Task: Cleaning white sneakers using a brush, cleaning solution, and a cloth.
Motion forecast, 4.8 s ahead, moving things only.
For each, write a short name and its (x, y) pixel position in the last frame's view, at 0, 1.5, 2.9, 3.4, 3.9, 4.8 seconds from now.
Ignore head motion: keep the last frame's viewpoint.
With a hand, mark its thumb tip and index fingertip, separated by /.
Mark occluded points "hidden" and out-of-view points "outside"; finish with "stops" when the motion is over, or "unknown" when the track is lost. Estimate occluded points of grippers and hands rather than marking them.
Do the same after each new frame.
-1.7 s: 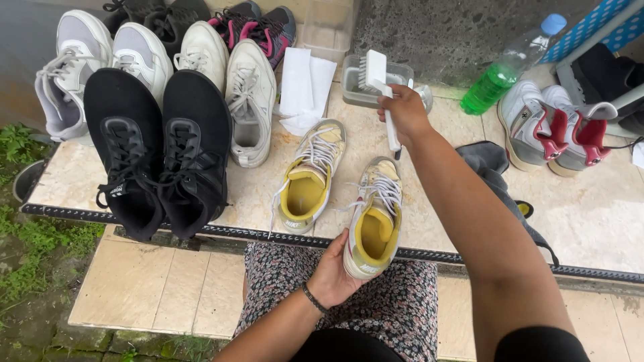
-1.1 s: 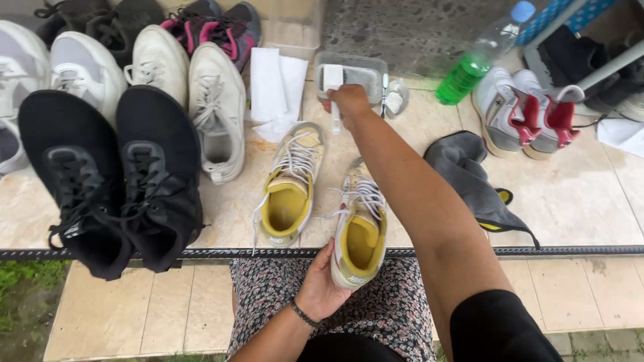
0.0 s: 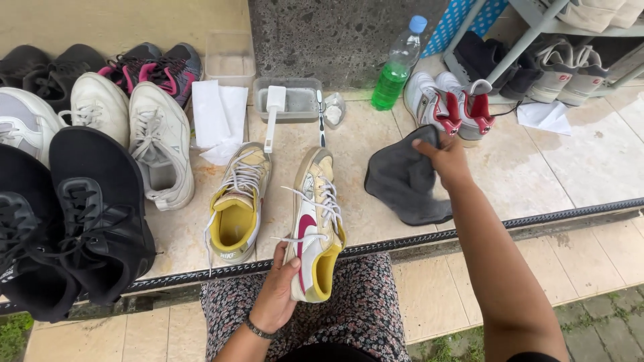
white and yellow sneaker with pink swoosh: (316, 225) (325, 241) (314, 238) (305, 239) (306, 237) (283, 225)
gray and yellow cloth: (409, 179) (378, 270) (365, 264) (334, 253) (344, 265) (317, 291)
left hand: (298, 261)/(296, 239) (331, 302)/(302, 246) (288, 303)/(296, 247) (291, 313)/(289, 249) (273, 293)/(315, 271) (250, 289)/(291, 257)
right hand: (415, 142)/(419, 141) (367, 155)/(348, 149) (343, 171)/(341, 148) (320, 190)/(332, 156) (338, 203)/(335, 181) (409, 205)/(378, 166)

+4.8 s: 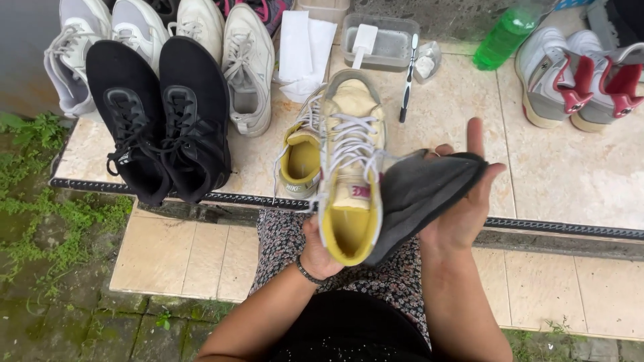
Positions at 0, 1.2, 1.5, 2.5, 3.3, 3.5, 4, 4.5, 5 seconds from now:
white and yellow sneaker with pink swoosh: (352, 166) (330, 186) (353, 202) (352, 186) (350, 175) (354, 173) (348, 170) (328, 166) (332, 177)
gray and yellow cloth: (423, 199) (403, 189) (395, 201) (421, 207) (404, 215) (402, 226) (410, 227) (395, 229) (397, 224)
left hand: (309, 218)/(353, 199) (312, 170)/(337, 158) (332, 185)/(337, 183) (370, 227)/(308, 174) (362, 215)/(312, 170) (357, 213)/(317, 167) (336, 183)/(309, 155) (309, 175)/(301, 161) (309, 204)/(338, 170)
right hand: (503, 169)/(475, 121) (399, 204)/(404, 174) (375, 215)/(385, 210) (383, 211)/(389, 194) (387, 226)/(390, 196) (390, 230)/(392, 205) (391, 213)/(385, 211) (392, 234)/(389, 232) (384, 232)/(386, 223)

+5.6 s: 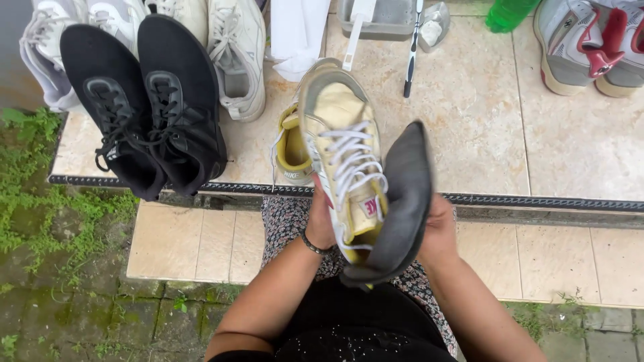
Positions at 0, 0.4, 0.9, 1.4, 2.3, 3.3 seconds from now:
white and yellow sneaker with pink swoosh: (345, 163) (360, 179) (356, 166) (355, 178) (394, 167) (374, 140)
gray and yellow cloth: (402, 206) (402, 216) (421, 231) (508, 176) (477, 153) (477, 153)
left hand: (311, 175)/(344, 148) (323, 174)/(353, 154) (320, 170)/(335, 144) (329, 162)/(381, 165) (366, 150)/(393, 152) (379, 171)/(350, 133)
right hand: (392, 221)/(397, 211) (391, 185)/(399, 174) (398, 203)/(398, 204) (626, 145)/(602, 132) (425, 179)/(416, 159) (386, 144)/(405, 125)

